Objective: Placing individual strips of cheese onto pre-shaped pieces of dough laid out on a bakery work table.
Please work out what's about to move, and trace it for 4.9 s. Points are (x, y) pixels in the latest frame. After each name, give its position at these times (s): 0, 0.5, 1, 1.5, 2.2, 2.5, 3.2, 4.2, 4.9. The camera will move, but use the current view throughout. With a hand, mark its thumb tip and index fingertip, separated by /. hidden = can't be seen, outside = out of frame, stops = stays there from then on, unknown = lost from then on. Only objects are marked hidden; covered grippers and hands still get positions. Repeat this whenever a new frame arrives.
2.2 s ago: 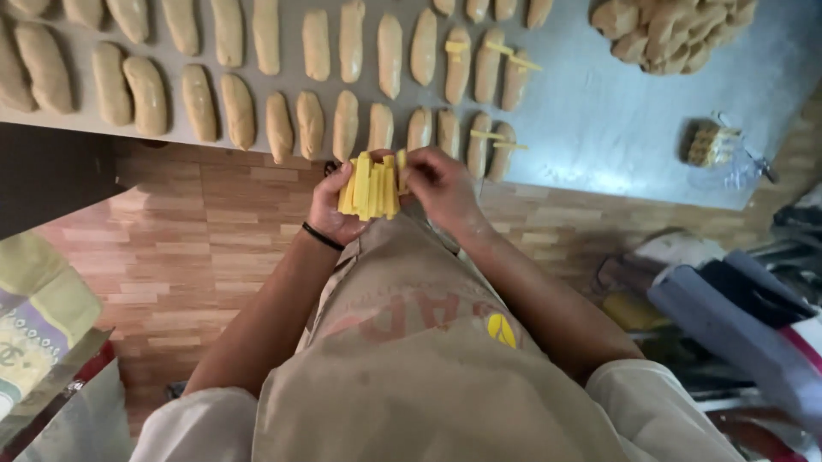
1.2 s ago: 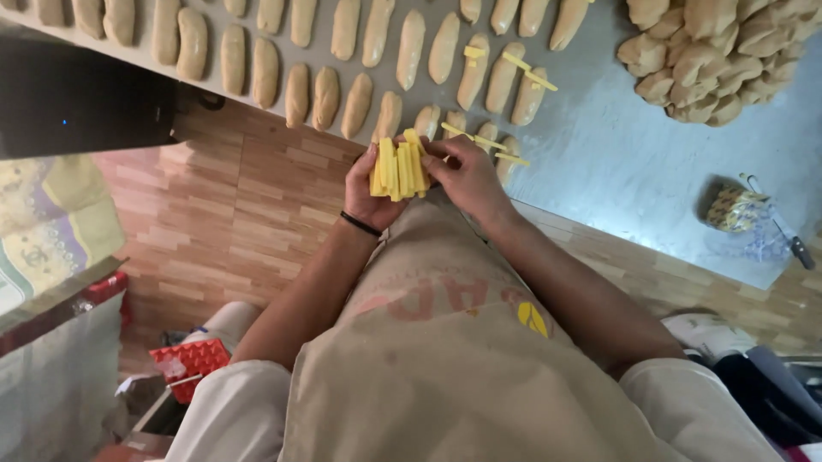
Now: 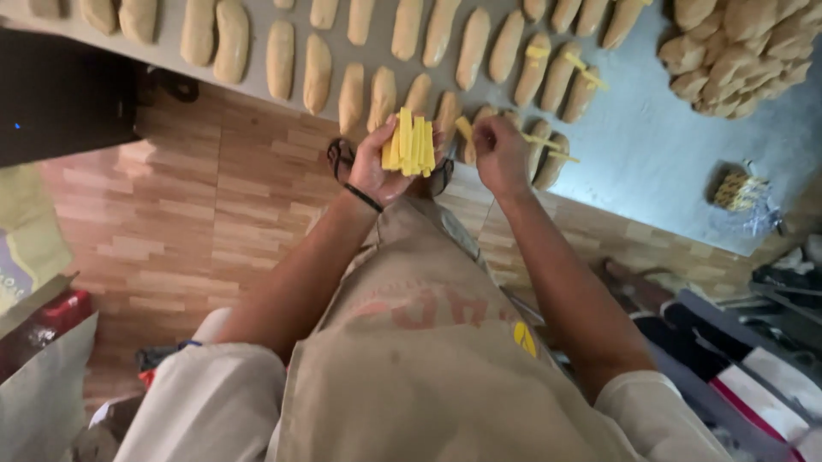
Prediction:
bundle of yellow cheese strips: (410, 144) (421, 158) (458, 158) (430, 150) (422, 125) (422, 128) (428, 114) (476, 48) (444, 56)
yellow cheese strip: (464, 127) (468, 130) (488, 132) (478, 119) (486, 116) stops
left hand: (393, 119)/(420, 120) (409, 131)/(434, 128) (442, 138)/(464, 125) (405, 130)/(436, 120) (397, 104)/(425, 97) (394, 109)/(425, 97) (413, 83)/(449, 72) (455, 15)/(481, 9) (441, 21)/(461, 14)
right hand: (474, 136)/(476, 128) (473, 139)/(475, 129) (490, 146)/(496, 140) (491, 126)/(489, 120) (525, 52)/(519, 50) (515, 38)/(516, 27) (457, 119)/(460, 105) outside (470, 59)/(471, 48)

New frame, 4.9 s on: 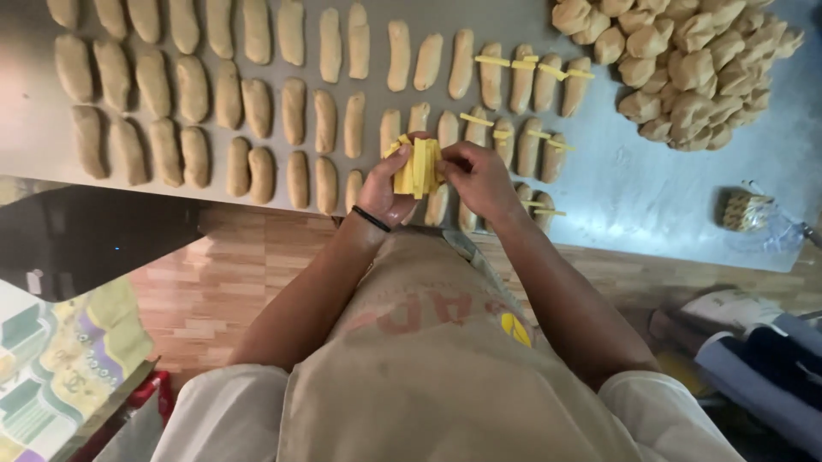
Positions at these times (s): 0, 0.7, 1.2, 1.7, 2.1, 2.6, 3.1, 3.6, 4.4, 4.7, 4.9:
bundle of yellow cheese strips: (417, 167) (389, 167) (409, 154) (386, 170) (374, 172) (364, 182) (373, 167) (381, 176) (357, 182) (377, 184) (363, 187)
yellow cheese strip: hidden (456, 42) (493, 59) stops
yellow cheese strip: hidden hidden hidden hidden (404, 158) (430, 44) stops
yellow cheese strip: hidden hidden hidden hidden hidden hidden hidden (401, 157) (418, 110) stops
left hand: (410, 145)/(426, 134) (369, 150)/(390, 141) (391, 136)/(411, 124) (364, 149)/(391, 138) (358, 156)/(378, 142) (344, 165)/(364, 155) (356, 152)/(375, 137) (369, 159)/(384, 147) (338, 167)/(359, 157) (361, 167)/(379, 154) (345, 167)/(368, 156)
right hand: (440, 163)/(441, 154) (474, 45)/(470, 51) (430, 144)/(427, 135) (457, 134)/(454, 131) (408, 168)/(408, 163) (450, 56)/(445, 63) (393, 162)/(391, 154) (399, 166)/(405, 159) (413, 124)/(412, 106) (394, 167)/(395, 161) (432, 165)/(433, 159)

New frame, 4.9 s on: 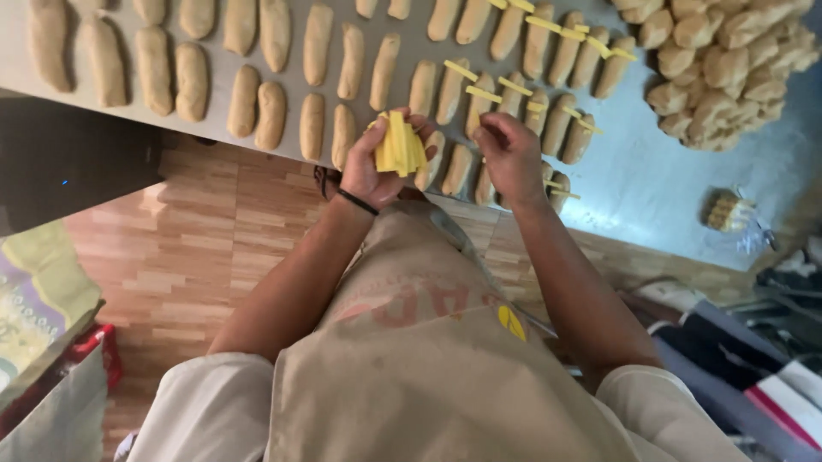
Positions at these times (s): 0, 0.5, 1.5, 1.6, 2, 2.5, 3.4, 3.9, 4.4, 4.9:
bundle of yellow cheese strips: (399, 145) (387, 162) (376, 182) (372, 178) (364, 172) (345, 176) (361, 166) (351, 158) (330, 147) (322, 119)
yellow cheese strip: hidden hidden hidden hidden (396, 160) (394, 143) (404, 145) stops
yellow cheese strip: hidden hidden hidden hidden hidden hidden (438, 96) (428, 75) stops
yellow cheese strip: hidden hidden hidden hidden hidden hidden hidden (377, 136) (386, 114) outside
left hand: (384, 120)/(409, 111) (362, 136)/(393, 125) (345, 163)/(375, 146) (341, 157)/(373, 140) (336, 148)/(364, 134) (312, 156)/(343, 139) (329, 148)/(361, 135) (321, 134)/(355, 111) (302, 119)/(339, 105) (294, 101)/(326, 84)
right hand: (472, 131)/(474, 124) (448, 159)/(445, 151) (428, 162)/(429, 150) (416, 169)/(410, 163) (400, 164)/(401, 156) (401, 147)/(406, 147) (443, 100)/(443, 105) (379, 146)/(380, 138) (386, 125)/(390, 105) outside

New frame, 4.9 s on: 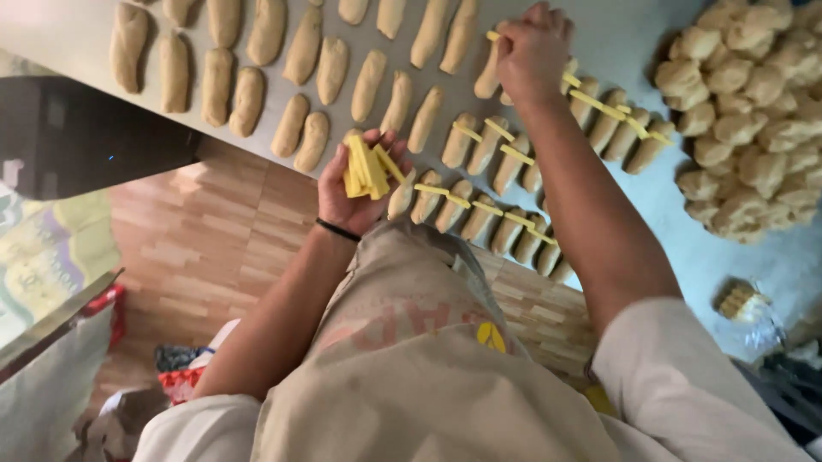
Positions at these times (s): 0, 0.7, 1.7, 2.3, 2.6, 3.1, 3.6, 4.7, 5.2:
bundle of yellow cheese strips: (366, 168) (419, 125) (419, 125) (384, 158) (365, 163) (357, 154) (362, 142) (349, 173) (377, 194)
yellow cheese strip: hidden (454, 102) (474, 16) stops
yellow cheese strip: hidden hidden (436, 63) (436, 63) (436, 63) (428, 75) (416, 68) (450, 14) (450, 14)
yellow cheese strip: hidden hidden (444, 66) (444, 66) (444, 66) (436, 78) hidden (404, 79) (417, 91)
left hand: (344, 150)/(375, 138) (403, 100)/(432, 92) (398, 102)/(424, 91) (368, 139)/(388, 126) (349, 143)/(371, 130) (342, 139)/(360, 128) (342, 127)/(364, 112) (332, 157)/(353, 143) (369, 178)/(387, 165)
right hand: (506, 42)/(499, 30) (464, 106)/(464, 102) (445, 116)/(444, 111) (438, 126)/(439, 117) (442, 94)/(445, 89) (424, 93)/(426, 97) (418, 76)/(418, 68) (409, 92)/(413, 88) (392, 194)/(396, 181)

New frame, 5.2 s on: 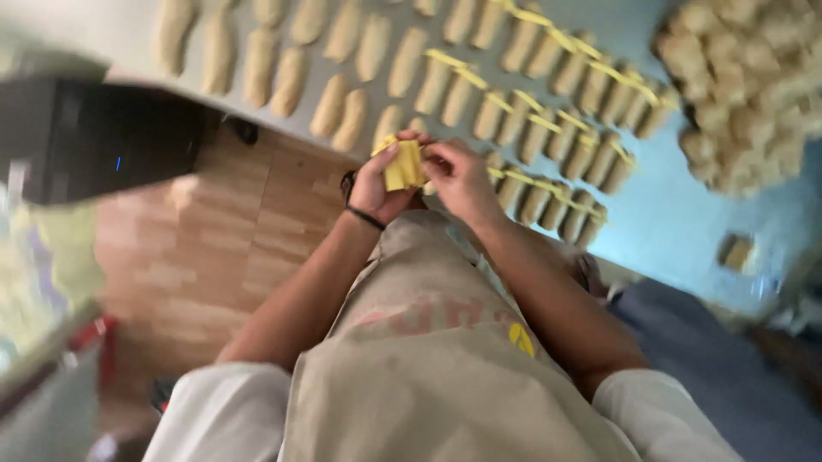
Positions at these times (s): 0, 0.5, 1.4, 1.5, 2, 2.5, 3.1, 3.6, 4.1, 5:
bundle of yellow cheese strips: (403, 166) (407, 186) (472, 202) (461, 201) (365, 163) (333, 143) (308, 155) (285, 152) (347, 175) (318, 156)
yellow cheese strip: hidden hidden hidden hidden (457, 172) (491, 220) (489, 195) (419, 149) (426, 151) (426, 151)
left hand: (395, 150)/(409, 137) (404, 168)/(420, 160) (476, 193)/(482, 180) (466, 189)/(474, 176) (357, 147)/(374, 135) (327, 120)/(344, 107) (295, 133)/(310, 125) (274, 133)/(291, 126) (345, 161)/(352, 151) (322, 151)/(326, 135)
right hand: (418, 163)/(421, 150) (424, 195)/(430, 183) (508, 212)/(499, 203) (504, 209)/(492, 200) (458, 188)/(448, 191) (490, 229)/(490, 218) (488, 210)/(492, 199) (427, 154)/(424, 154) (373, 176)/(372, 165) (386, 142)/(382, 127)

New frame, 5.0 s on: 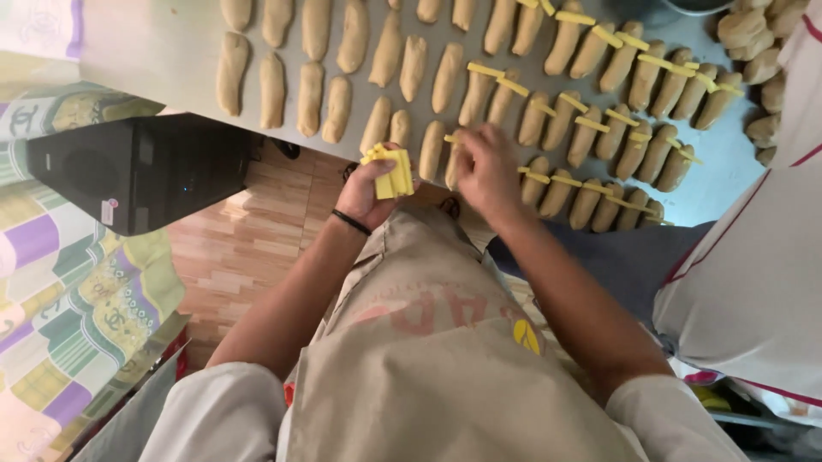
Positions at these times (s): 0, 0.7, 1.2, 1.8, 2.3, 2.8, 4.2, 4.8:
bundle of yellow cheese strips: (390, 172) (393, 185) (387, 177) (372, 163) (395, 140) (423, 102) (408, 93) (374, 119)
yellow cheese strip: hidden hidden hidden hidden hidden (436, 89) outside outside
left hand: (395, 167)/(398, 151) (399, 177)/(398, 162) (400, 166)/(399, 151) (386, 155)/(387, 143) (413, 129)/(406, 117) (445, 93)/(434, 82) (419, 86)/(410, 71) (385, 107)/(381, 97)
right hand: (455, 155)/(452, 141) (441, 132)/(444, 134) (401, 173)/(405, 160) (385, 156)/(396, 147) (414, 139)/(424, 129) (449, 91)/(454, 85) (462, 53)/(465, 52) (388, 111)/(391, 108)

